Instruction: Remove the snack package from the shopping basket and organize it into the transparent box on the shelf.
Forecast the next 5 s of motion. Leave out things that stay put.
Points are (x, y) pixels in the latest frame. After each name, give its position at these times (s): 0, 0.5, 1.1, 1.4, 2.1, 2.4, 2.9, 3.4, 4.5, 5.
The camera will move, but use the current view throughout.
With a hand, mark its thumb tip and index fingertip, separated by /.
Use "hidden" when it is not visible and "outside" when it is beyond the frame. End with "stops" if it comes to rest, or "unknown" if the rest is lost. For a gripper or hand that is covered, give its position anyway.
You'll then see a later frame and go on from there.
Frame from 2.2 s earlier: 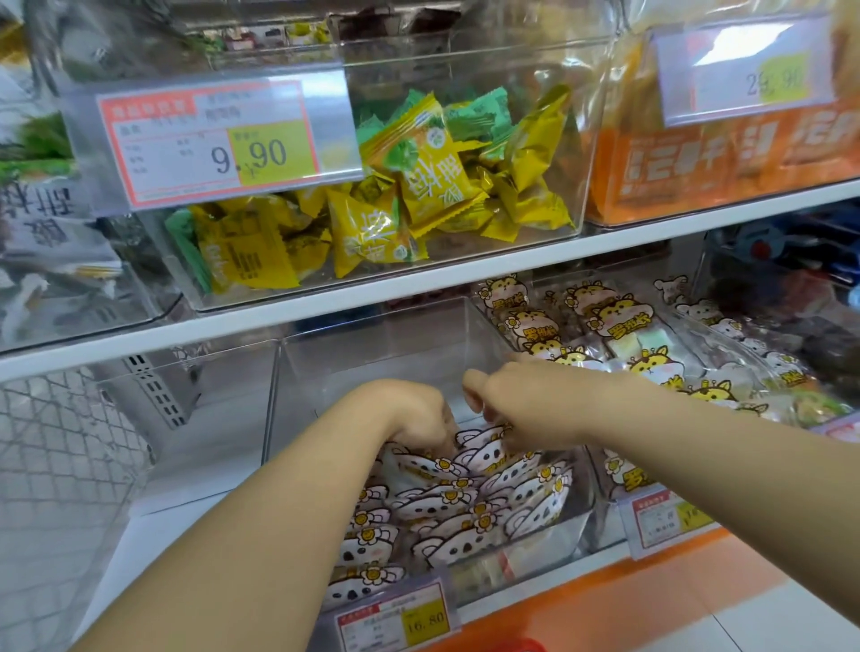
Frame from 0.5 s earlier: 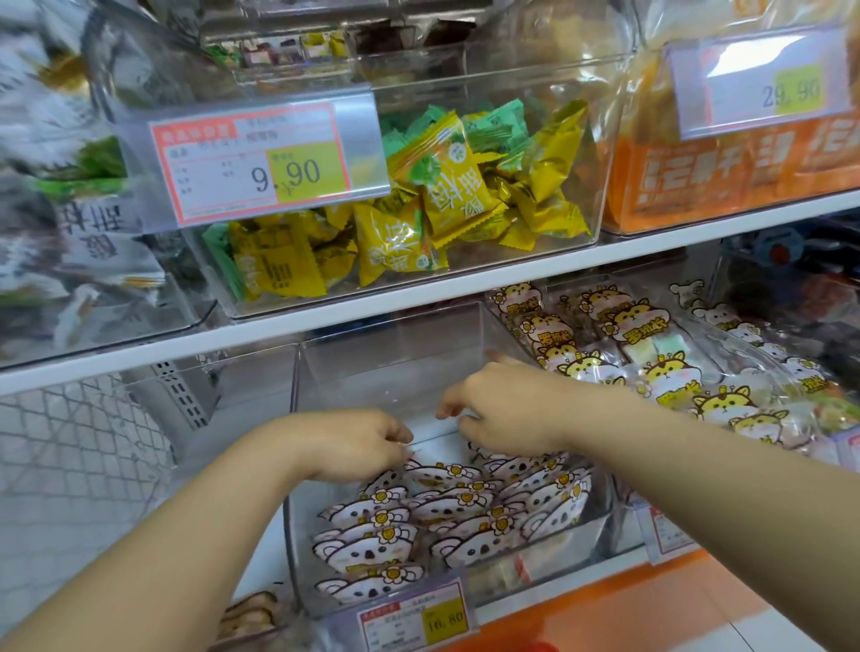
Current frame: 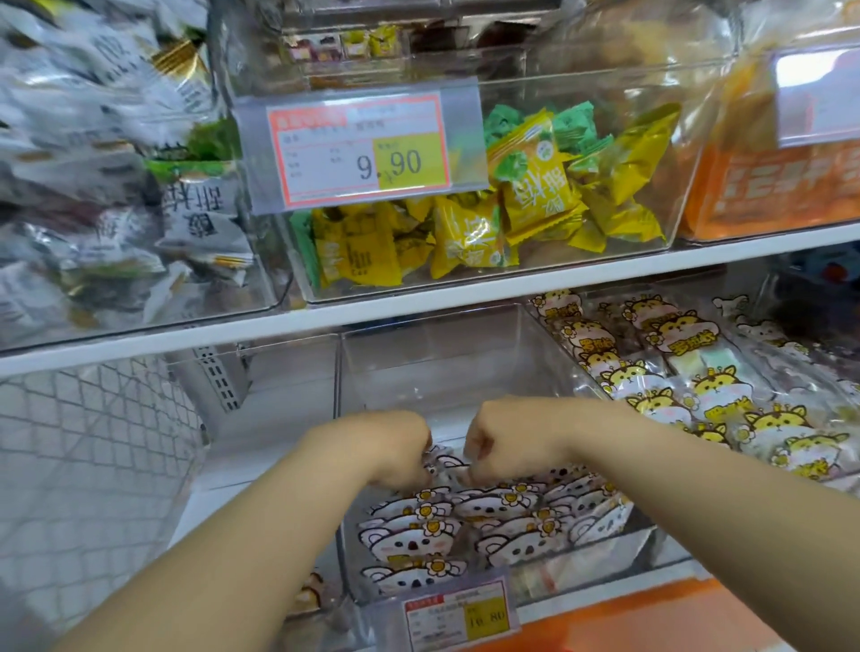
left hand: (426, 481)/(407, 472) (404, 470)/(442, 437) (408, 487)/(438, 454) (413, 490)/(443, 442) (409, 477)/(444, 426) outside outside outside outside outside
right hand: (455, 480)/(483, 479) (475, 471)/(483, 492) (456, 481)/(462, 470) (449, 459)/(460, 456) (496, 475)/(483, 462) outside outside outside outside outside

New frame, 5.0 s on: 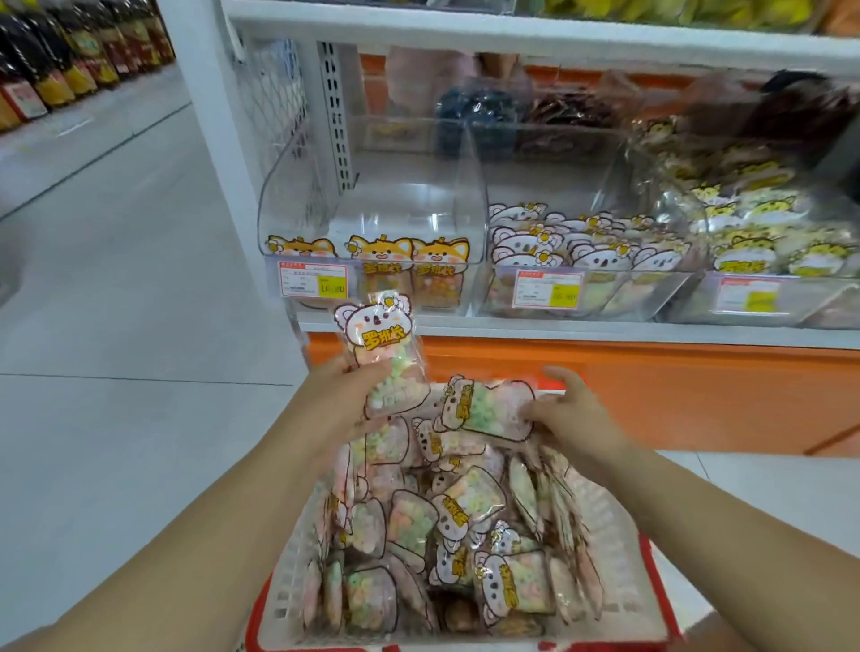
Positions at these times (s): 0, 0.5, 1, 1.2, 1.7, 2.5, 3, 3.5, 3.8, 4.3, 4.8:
koala snack packet: (384, 356) (448, 406) (428, 391) hidden hidden hidden hidden hidden hidden hidden hidden
koala snack packet: (486, 407) (490, 387) (425, 398) (402, 394) (386, 392) (476, 427) (497, 408) hidden hidden hidden hidden
stack of koala snack packets: (470, 501) (470, 501) (470, 501) (470, 501) (470, 501) (564, 460) (618, 496) (657, 438) (638, 317) (720, 272) (642, 128)
left hand: (392, 368)/(395, 362) (429, 371)/(442, 397) (437, 383)/(448, 396) (411, 375)/(418, 391) (394, 367)/(393, 386) (538, 446)/(493, 438) (547, 471)/(552, 448) (628, 462)/(589, 385) (598, 388)/(571, 289) (648, 377)/(692, 176) (596, 211)/(596, 64)
right hand: (523, 422)/(536, 382) (504, 416)/(520, 381) (451, 425)/(458, 388) (474, 405)/(468, 399) (480, 525)/(451, 472) (547, 439)/(536, 434) (599, 465)/(589, 395) (611, 438)/(587, 363) (653, 362)/(617, 272) (608, 390)/(629, 226) (608, 221)/(657, 125)

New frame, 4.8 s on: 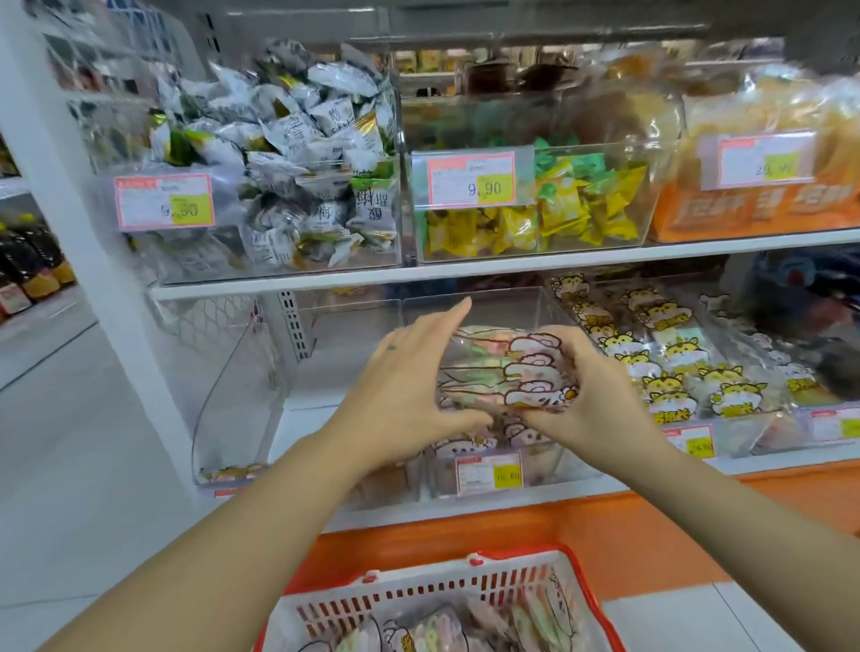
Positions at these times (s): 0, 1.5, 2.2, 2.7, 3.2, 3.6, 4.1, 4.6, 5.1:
stack of koala snack packets: (504, 370) (452, 368) stops
left hand: (497, 415)/(470, 296) (444, 382)/(435, 390) (455, 379)/(443, 365) (463, 377)/(441, 361) (469, 378)/(439, 358) (470, 381)/(441, 362) (468, 380)/(443, 360) (464, 399)/(452, 377) outside
right hand: (515, 415)/(526, 347) (440, 376)/(437, 354) (444, 347)/(439, 363) (447, 346)/(435, 356) (451, 344)/(441, 354) (452, 341)/(439, 354) (455, 340)/(452, 356) (483, 367)/(466, 357) outside

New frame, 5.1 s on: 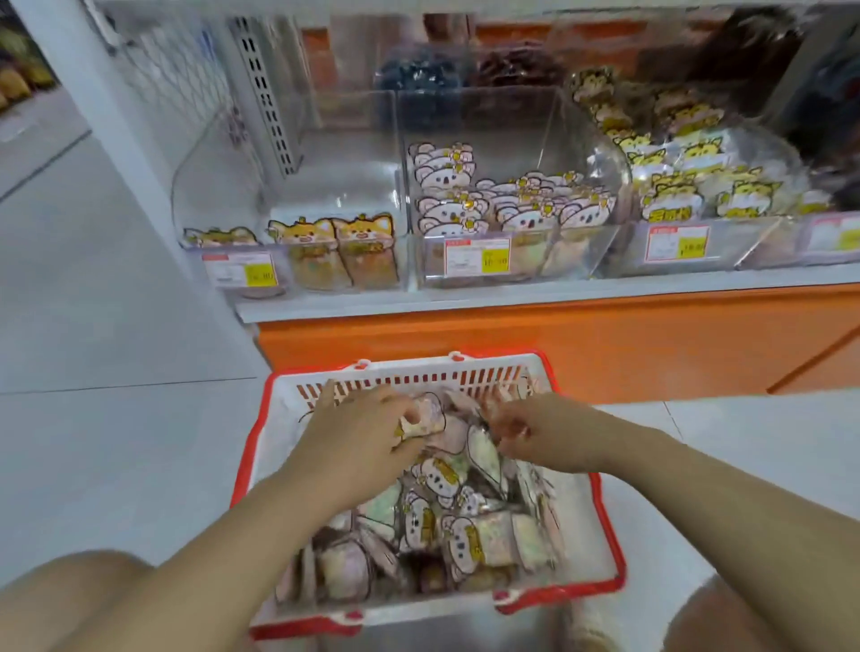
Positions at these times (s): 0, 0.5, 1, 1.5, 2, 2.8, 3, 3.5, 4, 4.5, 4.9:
koala snack packet: (484, 454) (484, 454) (487, 437) (421, 390) (357, 365) (336, 388) (358, 384) (386, 359) (378, 366) (364, 376) (349, 364)
koala snack packet: (442, 475) (442, 475) (442, 475) (442, 475) (442, 475) (430, 423) (446, 364) (432, 378) (399, 391) (389, 402) (374, 385)
stack of koala snack packets: (482, 542) (482, 542) (482, 542) (482, 542) (482, 542) (482, 542) (482, 542) (482, 542) (482, 542) (485, 555) (474, 389)
left hand: (428, 437)/(421, 422) (413, 451)/(408, 426) (418, 478)/(398, 482) (425, 385)/(445, 404) (375, 352)/(362, 365) (357, 390)/(347, 385) (377, 374)/(377, 374) (401, 340)/(437, 364) (406, 398)/(381, 340) (392, 408)/(374, 341) (390, 369)/(370, 342)
right hand: (501, 445)/(498, 437) (503, 448)/(468, 446) (509, 440)/(506, 435) (448, 435)/(465, 400) (471, 480)/(446, 466) (441, 406)/(457, 402) (474, 335)/(487, 338) (462, 348)/(466, 355) (472, 425)/(478, 439) (481, 527)/(471, 517) (480, 354)/(489, 356)

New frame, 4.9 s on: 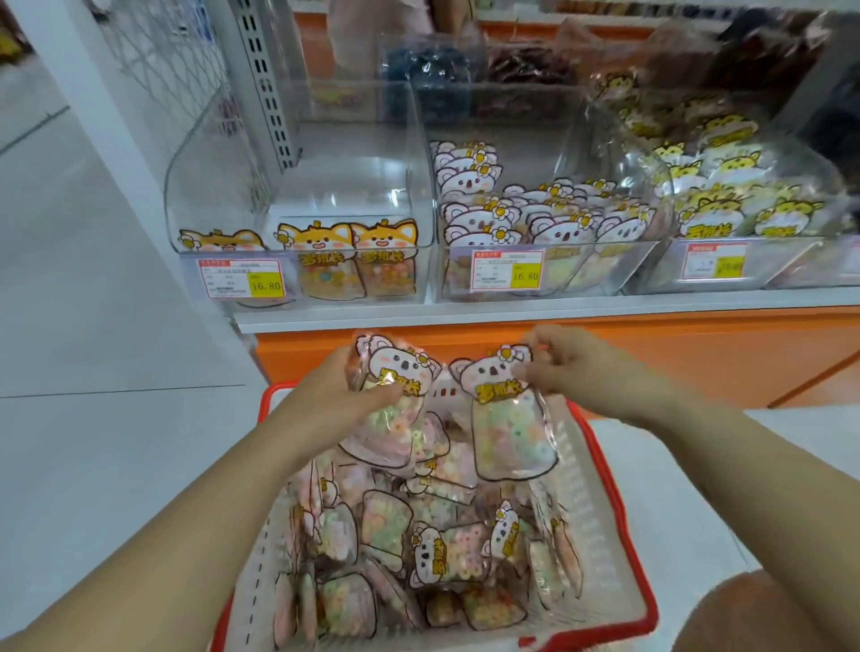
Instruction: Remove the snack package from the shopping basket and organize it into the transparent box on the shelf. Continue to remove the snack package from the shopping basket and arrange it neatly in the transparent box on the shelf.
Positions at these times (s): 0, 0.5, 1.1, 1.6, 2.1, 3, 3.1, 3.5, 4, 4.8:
koala snack packet: (392, 403) (432, 366) hidden hidden hidden hidden hidden hidden hidden hidden
stack of koala snack packets: (508, 413) (487, 390) (523, 373) (602, 238) (591, 102) (536, 96) (527, 93) (481, 110) (467, 124) (465, 128)
left hand: (409, 385)/(383, 352) (413, 322)/(471, 358) (529, 425)/(471, 228) (543, 317)/(680, 78) (546, 166)/(545, 61) (512, 127)/(521, 84) (501, 124)/(509, 77) (465, 132)/(453, 101) (439, 137)/(453, 86) (408, 129)/(433, 137)
right hand: (509, 370)/(519, 373) (499, 329)/(510, 342) (545, 402)/(526, 252) (553, 327)/(556, 191) (575, 176)/(596, 74) (526, 131)/(542, 69) (518, 130)/(528, 67) (475, 140)/(473, 94) (459, 154)/(467, 115) (482, 154)/(471, 140)

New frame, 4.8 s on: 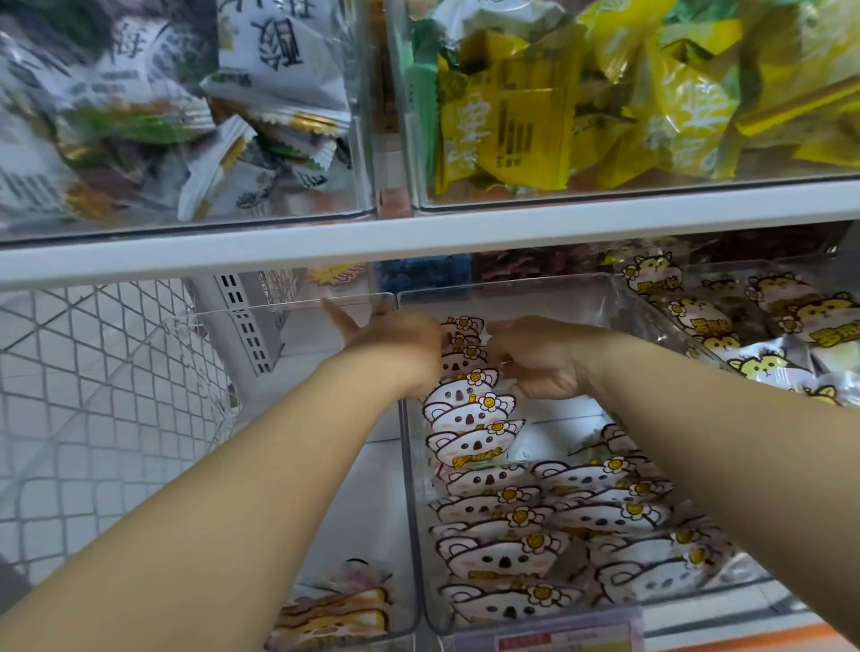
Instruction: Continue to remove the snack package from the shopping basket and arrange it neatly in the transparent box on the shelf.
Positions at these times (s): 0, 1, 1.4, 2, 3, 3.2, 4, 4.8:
left hand: (391, 354)/(426, 348) (478, 488)/(492, 430) outside outside outside outside outside outside
right hand: (491, 369)/(474, 354) (582, 446)/(537, 412) outside outside outside outside outside outside

